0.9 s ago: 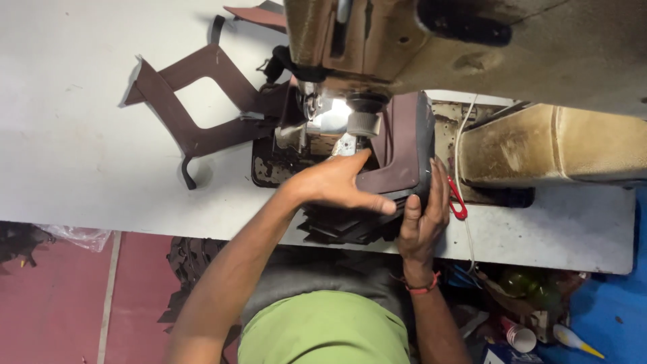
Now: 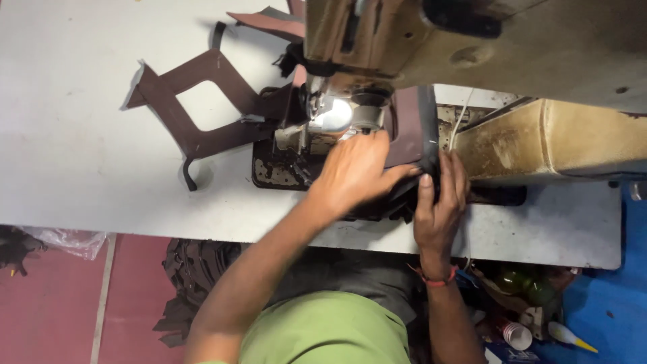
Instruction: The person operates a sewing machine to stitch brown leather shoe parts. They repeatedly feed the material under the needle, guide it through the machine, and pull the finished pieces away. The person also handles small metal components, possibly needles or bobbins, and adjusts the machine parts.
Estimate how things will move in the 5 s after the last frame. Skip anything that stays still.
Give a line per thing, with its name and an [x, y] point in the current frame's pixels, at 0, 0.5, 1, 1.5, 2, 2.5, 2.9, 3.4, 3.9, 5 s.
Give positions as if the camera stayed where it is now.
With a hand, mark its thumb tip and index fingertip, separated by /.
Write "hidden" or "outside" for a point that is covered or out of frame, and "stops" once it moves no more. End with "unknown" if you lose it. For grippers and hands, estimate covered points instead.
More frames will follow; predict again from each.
brown L-shaped leather piece with grey strap: hidden [411, 216] [312, 182] [304, 168] [301, 154] [298, 139] [301, 137] [301, 126] [305, 121] [286, 103]
stack of brown leather shoe parts: [396, 167] [370, 174] stops
left hand: [412, 185]/[370, 168] [348, 245]/[368, 225] [309, 168]/[300, 138] [299, 149]/[289, 120] [304, 170]/[292, 147] [301, 195]/[295, 169] [299, 190]/[292, 161] [293, 177]/[289, 153] [297, 155]/[292, 136] [308, 127]/[293, 111]
right hand: [432, 178]/[445, 154] [439, 203]/[440, 176] [321, 171]/[323, 145] [317, 157]/[318, 128] [315, 146]/[316, 120] [315, 144]/[316, 122] [312, 144]/[314, 121] [314, 146]/[316, 123] [302, 185]/[315, 143] [329, 128]/[318, 110]

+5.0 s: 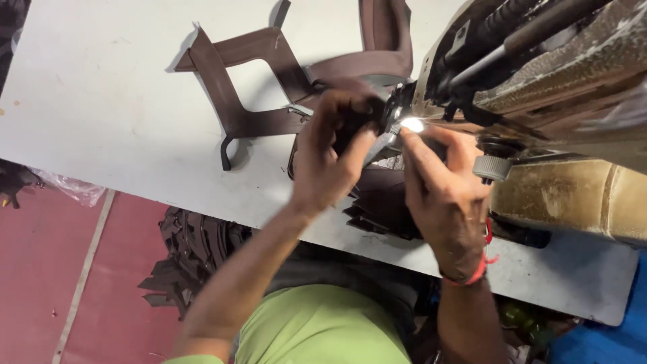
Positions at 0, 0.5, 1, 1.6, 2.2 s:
brown L-shaped leather piece with grey strap: [366, 111] [378, 116] [372, 129] [368, 128] [365, 132]
left hand: [379, 140]/[369, 120] [369, 125]/[370, 106] [372, 146]/[374, 125] [372, 130]/[369, 119] [366, 152]/[363, 142]
right hand: [407, 148]/[405, 129] [609, 257]/outside [602, 254]/outside [389, 174]/[403, 144] [380, 159]/[389, 136]

